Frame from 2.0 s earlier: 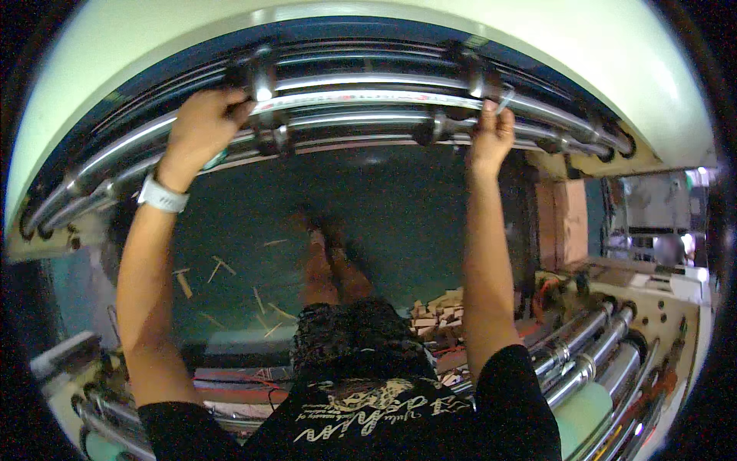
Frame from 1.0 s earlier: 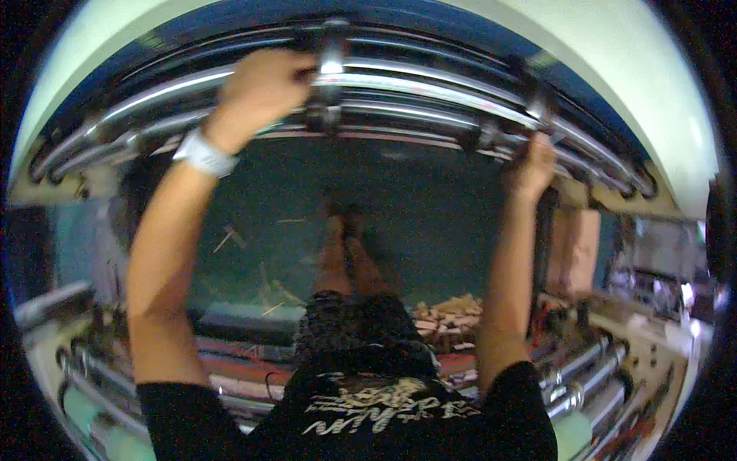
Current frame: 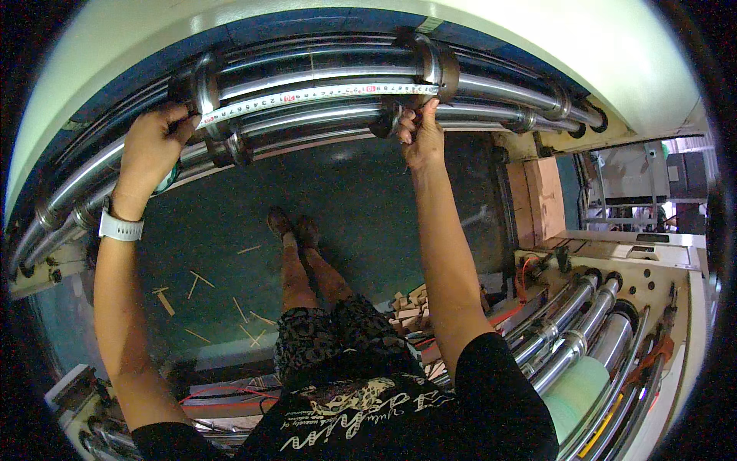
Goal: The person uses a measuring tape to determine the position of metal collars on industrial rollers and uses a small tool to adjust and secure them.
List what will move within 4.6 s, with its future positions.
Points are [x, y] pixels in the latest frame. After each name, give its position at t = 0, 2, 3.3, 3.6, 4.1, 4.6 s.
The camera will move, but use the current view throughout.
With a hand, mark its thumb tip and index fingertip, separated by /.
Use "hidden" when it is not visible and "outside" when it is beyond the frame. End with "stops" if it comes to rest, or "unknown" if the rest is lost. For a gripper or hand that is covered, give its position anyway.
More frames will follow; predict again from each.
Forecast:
metal hex key: [412, 112] [474, 84] [462, 94] [477, 85] stops
left hand: [192, 122]/[190, 114] [210, 112]/[203, 110] [201, 120]/[195, 114] [207, 118]/[202, 114] stops
right hand: [437, 99]/[416, 105] [456, 85]/[456, 93] [450, 86]/[450, 96] [456, 87]/[456, 95] stops

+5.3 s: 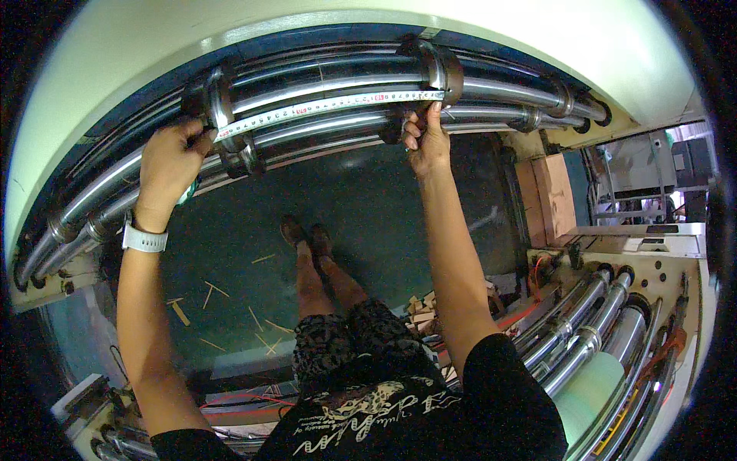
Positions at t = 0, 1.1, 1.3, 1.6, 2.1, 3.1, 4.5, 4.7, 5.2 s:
metal hex key: [419, 115] [473, 114] [475, 89] [472, 98] [483, 92] [485, 91] hidden [479, 97] [481, 97]
left hand: [211, 134]/[205, 130] [212, 134]/[207, 131] [215, 130]/[210, 127] [217, 133]/[212, 129] [225, 127]/[216, 126] [218, 131]/[214, 127] [217, 134]/[208, 134] [220, 131]/[211, 134] [222, 130]/[213, 130]
right hand: [441, 103]/[422, 110] [453, 103]/[453, 111] [452, 90]/[451, 96] [456, 90]/[457, 97] [463, 86]/[462, 94] [463, 87]/[462, 97] [452, 95]/[454, 101] [456, 92]/[457, 98] [459, 93]/[460, 100]

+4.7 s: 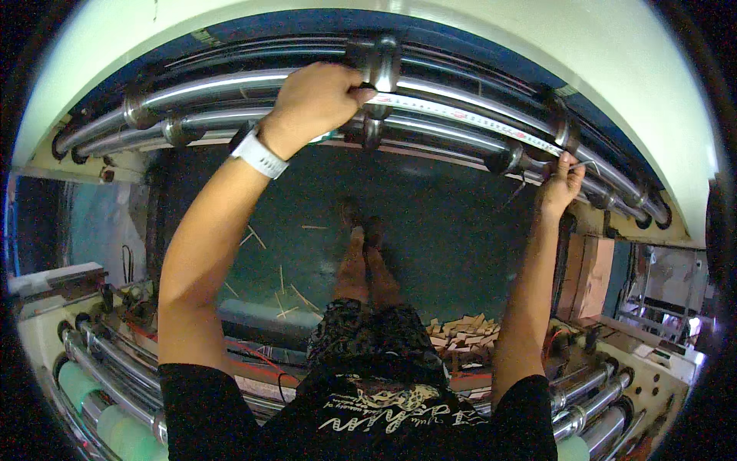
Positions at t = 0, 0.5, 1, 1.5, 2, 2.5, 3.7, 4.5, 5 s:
metal hex key: [583, 164] [584, 165] [583, 163] [584, 164] [582, 164] [576, 158] [517, 180] [576, 158] [582, 160]
right hand: [567, 151]/[565, 157] [568, 153]/[566, 159] [566, 152]/[566, 157] [567, 154]/[567, 157] [566, 154]/[566, 157] [561, 148]/[560, 153] [549, 156]/[530, 154] [561, 147]/[559, 154] [568, 149]/[567, 159]

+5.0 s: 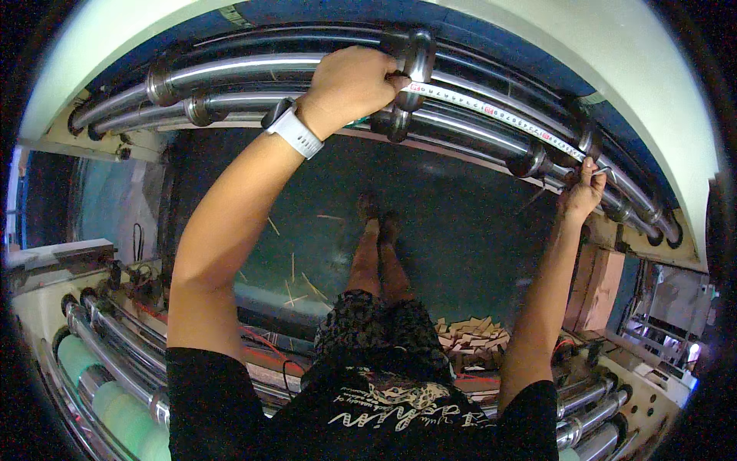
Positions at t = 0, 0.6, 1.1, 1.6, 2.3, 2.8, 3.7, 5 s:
measuring tape: [493, 112] [495, 111] [494, 111] [416, 177] [347, 225] [361, 231] [353, 238] [355, 240]
metal hex key: [602, 171] [603, 172] [602, 174] [598, 170] [591, 165] [591, 158] [573, 163] [537, 204]
left hand: [403, 81]/[389, 77] [410, 81]/[391, 74] [408, 80]/[389, 74] [321, 171]/[306, 169] [293, 241]/[284, 240] [311, 238]/[302, 238] [304, 252]/[293, 253] [297, 261]/[287, 269]
right hand: [590, 158]/[589, 168] [592, 160]/[590, 169] [590, 161]/[589, 168] [598, 180]/[591, 176] [594, 173]/[597, 165] [595, 158]/[597, 152] [571, 169]/[551, 171] [533, 200]/[523, 197]

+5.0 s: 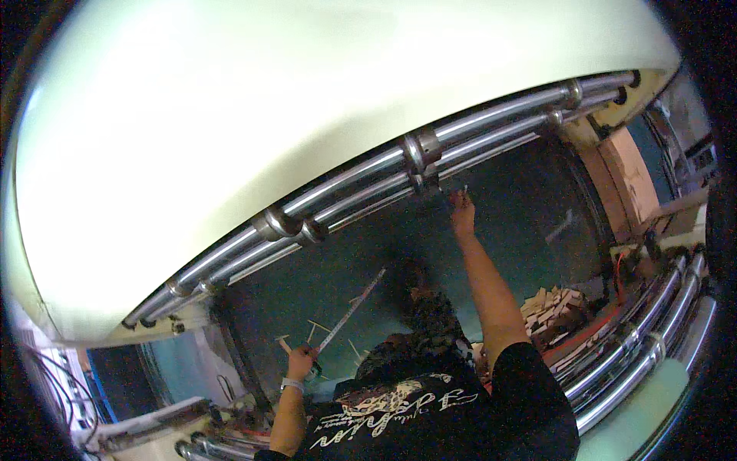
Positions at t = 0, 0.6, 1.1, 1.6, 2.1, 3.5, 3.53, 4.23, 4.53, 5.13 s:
measuring tape: [348, 315] [368, 324] [389, 347] [437, 358] [453, 359] [393, 402] [392, 404] [345, 430] [311, 437] [319, 452]
metal hex key: [463, 190] [408, 228] [369, 255] [364, 365] hidden [317, 446] [317, 446] [302, 442] [307, 428] [278, 439]
left hand: [315, 349]/[313, 357] [363, 363]/[366, 373] [421, 374]/[429, 377] [471, 383]/[481, 384] [466, 373]/[474, 371] [425, 392]/[435, 385] [424, 393]/[434, 385] [373, 417]/[379, 414] [347, 435]/[354, 433] [351, 447]/[360, 444]
right hand: [455, 192]/[448, 195] [455, 197]/[453, 195] [370, 254]/[381, 252] [368, 366]/[376, 365] [409, 408]/[411, 403] [300, 449]/[307, 450] [300, 448]/[308, 449] [305, 440]/[308, 436] [316, 422]/[318, 422] [283, 439]/[286, 434]

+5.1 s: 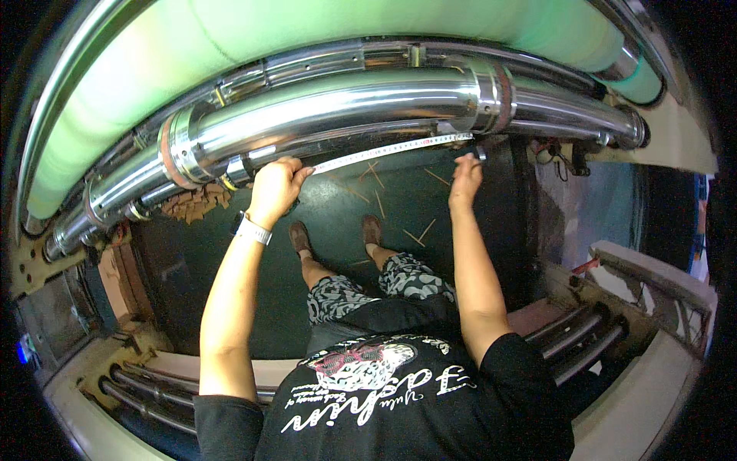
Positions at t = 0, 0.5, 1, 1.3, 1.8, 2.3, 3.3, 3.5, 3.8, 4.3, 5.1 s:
measuring tape: [386, 150] [359, 167] [336, 151] [338, 148] [327, 142] [317, 142] [342, 139] stops
metal hex key: [478, 154] [479, 141] [460, 169] [452, 161] [451, 164] [447, 162] stops
left hand: [312, 171]/[299, 174] [269, 199]/[260, 199] [235, 181]/[234, 183] [237, 178]/[233, 183] [228, 173]/[223, 173] [222, 171]/[216, 170] [242, 166]/[236, 165] stops
right hand: [469, 154]/[462, 161] [476, 134]/[477, 140] [482, 140]/[469, 149] [484, 135]/[462, 140] [480, 131]/[457, 140] [479, 131]/[454, 136] [479, 133]/[457, 137] [479, 131]/[459, 133] [480, 130]/[462, 132] [479, 132]/[463, 133] [476, 132]/[457, 134]

